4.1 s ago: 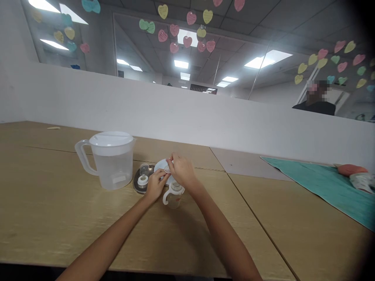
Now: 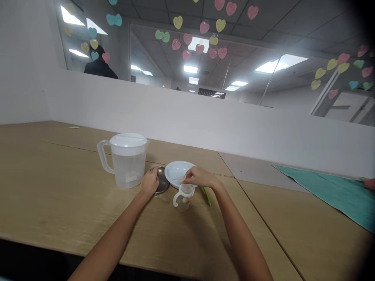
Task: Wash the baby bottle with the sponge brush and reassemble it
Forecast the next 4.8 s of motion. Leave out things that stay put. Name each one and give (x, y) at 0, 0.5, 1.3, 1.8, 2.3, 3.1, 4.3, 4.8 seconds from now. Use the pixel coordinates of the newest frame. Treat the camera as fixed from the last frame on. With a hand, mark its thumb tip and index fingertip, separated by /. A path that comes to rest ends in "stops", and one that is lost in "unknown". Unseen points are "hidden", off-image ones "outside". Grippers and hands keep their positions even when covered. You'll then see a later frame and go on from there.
white bottle collar ring: hidden (171, 173) (182, 171) (185, 171) (186, 183) (186, 187) stops
clear bottle nipple with straw: (186, 179) (186, 176) (185, 171) hidden hidden (187, 180) stops
right hand: (185, 183)/(189, 185) (177, 183)/(175, 161) (177, 177)/(179, 171) (183, 174)/(183, 167) (181, 185)/(179, 182) (190, 182)/(184, 182) stops

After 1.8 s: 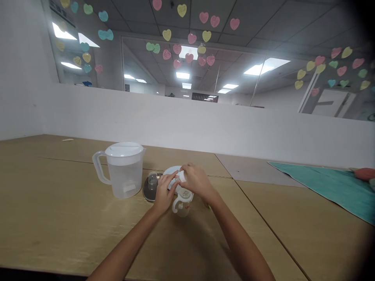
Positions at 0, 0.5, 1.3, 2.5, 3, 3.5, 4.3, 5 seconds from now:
white bottle collar ring: (182, 176) (184, 188) (184, 192) stops
right hand: (181, 179)/(180, 172) (180, 191)/(177, 187) (188, 187)/(182, 187) (190, 186)/(181, 187) (189, 188)/(183, 186) (182, 195)/(178, 176) (179, 187)/(181, 180) (175, 194)/(183, 178)

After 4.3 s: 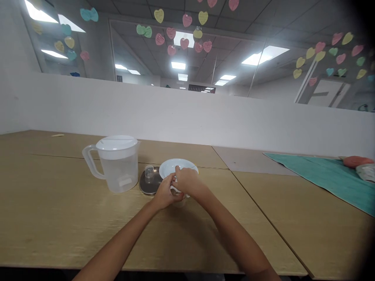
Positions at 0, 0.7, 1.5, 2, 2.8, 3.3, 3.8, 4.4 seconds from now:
clear bottle cap: (149, 174) hidden hidden (166, 170) (182, 176) stops
left hand: (183, 194)/(181, 176) (154, 177)/(154, 168) (156, 179)/(157, 173) (163, 178)/(161, 172) (185, 196)/(177, 170) (185, 194)/(182, 179) (186, 194)/(181, 182) (186, 194)/(179, 185)
right hand: (175, 180)/(178, 173) (171, 187)/(179, 171) (175, 185)/(180, 170) (176, 181)/(168, 163) (184, 189)/(181, 169) (182, 194)/(181, 174) stops

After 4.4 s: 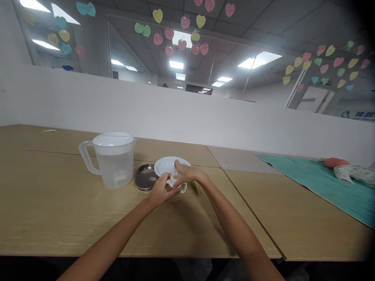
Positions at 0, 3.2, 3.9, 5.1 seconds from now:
clear bottle cap: (175, 175) hidden (177, 177) (184, 168)

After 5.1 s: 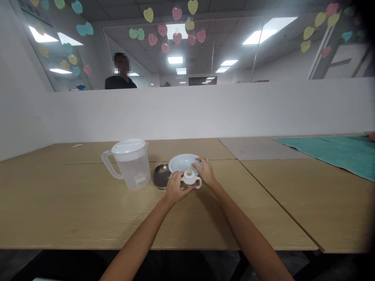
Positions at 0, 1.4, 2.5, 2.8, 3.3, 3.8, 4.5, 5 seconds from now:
white bottle collar ring: (189, 176) (189, 173) (207, 151) (205, 157) (193, 168) (196, 165) (200, 160) (191, 157)
clear bottle nipple with straw: (189, 172) (189, 170) (206, 152) (204, 158) (194, 167) (197, 165) (200, 161) (191, 157)
left hand: (194, 187)/(187, 175) (193, 187)/(185, 168) (192, 186)/(186, 169) (192, 186)/(188, 172) (193, 186)/(189, 173) (194, 186)/(189, 172) (194, 187)/(190, 172) (186, 172)/(179, 158)
right hand: (194, 164)/(196, 160) (189, 179)/(185, 166) (207, 153)/(210, 148) (202, 159)/(207, 154) (191, 168)/(194, 166) unknown

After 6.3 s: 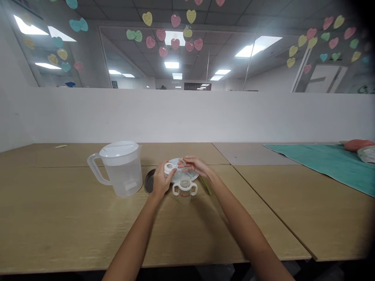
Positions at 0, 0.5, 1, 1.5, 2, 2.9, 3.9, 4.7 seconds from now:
translucent plastic pitcher: (123, 169) (123, 169) (123, 168) (127, 162) (142, 165) (142, 161) (123, 167) (123, 168)
white bottle collar ring: (169, 168) (172, 174) (184, 176) (184, 176) (184, 176) (184, 176) (184, 176) hidden
yellow sponge brush with green handle: (206, 185) (206, 185) (206, 185) (206, 185) (206, 185) (206, 185) (207, 175) (210, 172)
left hand: (174, 170)/(170, 162) (177, 175)/(173, 170) (146, 166)/(123, 162) (141, 170)/(110, 163) (150, 174)/(132, 159) (150, 176)/(122, 162) (139, 170)/(106, 169) (183, 174)/(185, 177)
right hand: (182, 160)/(181, 164) (192, 170)/(190, 165) (206, 164)/(204, 164) (213, 170)/(210, 170) (212, 170)/(210, 170) (212, 172)/(209, 172) (207, 181)/(207, 182) (210, 179)/(209, 179)

